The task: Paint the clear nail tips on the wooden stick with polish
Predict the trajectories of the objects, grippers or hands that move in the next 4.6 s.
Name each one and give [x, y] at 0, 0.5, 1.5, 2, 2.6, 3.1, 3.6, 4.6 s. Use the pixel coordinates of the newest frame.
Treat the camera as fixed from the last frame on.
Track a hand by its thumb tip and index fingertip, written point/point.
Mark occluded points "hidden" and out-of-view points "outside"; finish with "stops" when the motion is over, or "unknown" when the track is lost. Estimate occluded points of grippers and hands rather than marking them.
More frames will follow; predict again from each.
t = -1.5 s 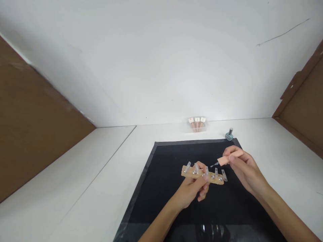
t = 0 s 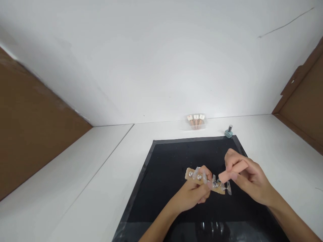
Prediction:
peach-handled polish brush: [233, 171] [232, 171] [228, 167] [229, 162] [230, 165] [228, 163] [225, 169] [228, 164]
right hand: [230, 172]/[227, 185] [229, 171]/[226, 182] [223, 167]/[225, 180] [221, 162]/[224, 175] [221, 164]/[225, 177] [222, 163]/[226, 175] [218, 167]/[225, 180] [221, 162]/[225, 176]

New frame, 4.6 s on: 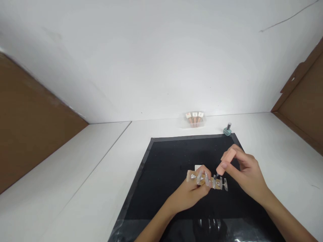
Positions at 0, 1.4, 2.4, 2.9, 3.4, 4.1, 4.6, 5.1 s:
wooden stick with clear nail tips: [205, 180] [205, 179] [204, 178] [204, 178] [204, 178] [202, 179] [204, 187] [205, 187]
peach-handled polish brush: [226, 162] [230, 166] [232, 167] [232, 168] [231, 168] [234, 163] [233, 174] [233, 176]
left hand: [212, 182]/[208, 185] [214, 180]/[208, 183] [213, 178]/[206, 183] [213, 178]/[206, 183] [214, 179]/[207, 183] [207, 176]/[202, 178] [208, 179]/[203, 183] [207, 179]/[203, 182]
right hand: [218, 160]/[222, 174] [222, 164]/[224, 173] [223, 166]/[225, 173] [223, 166]/[224, 173] [223, 168]/[226, 176] [235, 166]/[228, 170] [221, 173]/[225, 178] [222, 174]/[222, 181]

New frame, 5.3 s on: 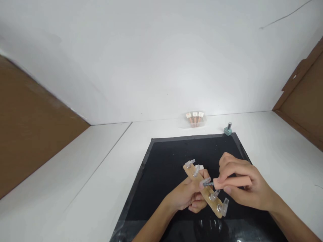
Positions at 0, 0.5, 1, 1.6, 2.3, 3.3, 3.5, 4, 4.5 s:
peach-handled polish brush: [232, 182] [234, 178] [232, 181] [235, 178] [234, 184] [235, 175] [234, 175] [229, 179] [232, 179]
left hand: [207, 183]/[202, 184] [209, 184]/[204, 186] [211, 187]/[205, 186] [208, 188]/[203, 189] [205, 187]/[200, 188] [205, 175]/[201, 181] [206, 177]/[200, 181] [207, 179]/[203, 183] [210, 183]/[203, 188]
right hand: [221, 182]/[219, 188] [221, 177]/[222, 188] [219, 181]/[222, 190] [225, 176]/[223, 187] [226, 179]/[226, 190] [224, 170]/[222, 176] [223, 171]/[221, 177] [219, 176]/[217, 182] [220, 177]/[220, 184]

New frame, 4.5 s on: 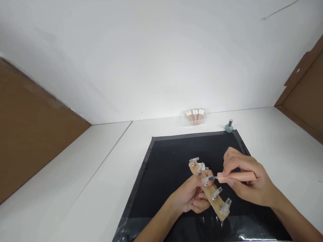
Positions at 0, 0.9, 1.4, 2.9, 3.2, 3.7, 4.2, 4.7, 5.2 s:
wooden stick with clear nail tips: [208, 189] [207, 190] [205, 190] [200, 183] [202, 182] [203, 182] [207, 182] stops
peach-handled polish brush: [235, 177] [237, 177] [240, 176] [237, 169] [233, 177] [234, 172] [235, 166] [234, 176] [231, 173]
left hand: [212, 181]/[205, 185] [211, 182]/[206, 186] [209, 183]/[205, 186] [207, 182]/[204, 186] [210, 181]/[206, 186] [212, 181]/[207, 187] [214, 184]/[208, 191] [212, 184]/[208, 192] [210, 182]/[208, 186]
right hand: [223, 175]/[222, 182] [226, 173]/[227, 183] [227, 173]/[230, 183] [224, 173]/[225, 181] [216, 178]/[221, 190] [219, 170]/[223, 183] [222, 166]/[228, 178] [219, 174]/[230, 186] [219, 175]/[223, 184]

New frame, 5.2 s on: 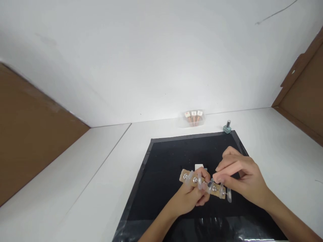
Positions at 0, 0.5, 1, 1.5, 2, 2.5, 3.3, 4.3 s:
wooden stick with clear nail tips: [203, 184] [202, 187] [203, 186] [203, 186] [204, 189] [207, 179] [233, 189] [218, 192]
peach-handled polish brush: [227, 172] [231, 163] [227, 181] [226, 176] [229, 168] [238, 158] [259, 177] [237, 161]
white square polish bottle: [199, 167] [199, 167] [199, 167] [199, 167] [199, 167] [199, 167] [199, 167] [193, 160]
left hand: [207, 182]/[205, 186] [202, 183]/[204, 187] [205, 181]/[205, 185] [205, 180]/[204, 184] [205, 180]/[203, 184] [209, 181]/[207, 177] [195, 189]/[193, 186] [193, 166]/[194, 156]
right hand: [215, 175]/[219, 183] [219, 166]/[223, 176] [213, 183]/[217, 193] [213, 177]/[217, 188] [216, 167]/[218, 179] [230, 164]/[228, 161] [248, 186]/[252, 179] [230, 163]/[228, 164]

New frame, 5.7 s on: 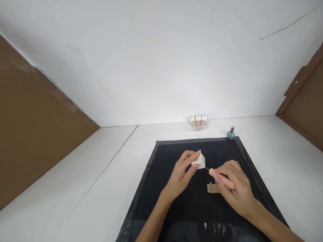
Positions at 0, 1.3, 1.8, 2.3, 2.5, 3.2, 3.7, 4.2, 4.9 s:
peach-handled polish brush: [222, 179] [218, 174] [220, 173] [221, 172] [222, 170] [218, 174] [218, 174] [237, 164] [250, 158]
white square polish bottle: [199, 161] [197, 159] [196, 158] [193, 155] [192, 154] [194, 156] [194, 156] [198, 159] [200, 169]
left hand: [197, 162]/[202, 151] [190, 158]/[197, 149] [191, 156]/[198, 148] [190, 152]/[195, 146] [188, 151]/[194, 146] [191, 153]/[196, 146] [192, 154]/[196, 144] [202, 162]/[198, 151] [193, 176]/[199, 162]
right hand: [216, 173]/[213, 178] [213, 172]/[206, 169] [215, 169]/[208, 171] [218, 168]/[210, 170] [219, 166]/[211, 168] [216, 172]/[208, 169] [217, 172]/[207, 170] [233, 161]/[226, 159] [244, 154]/[241, 154]

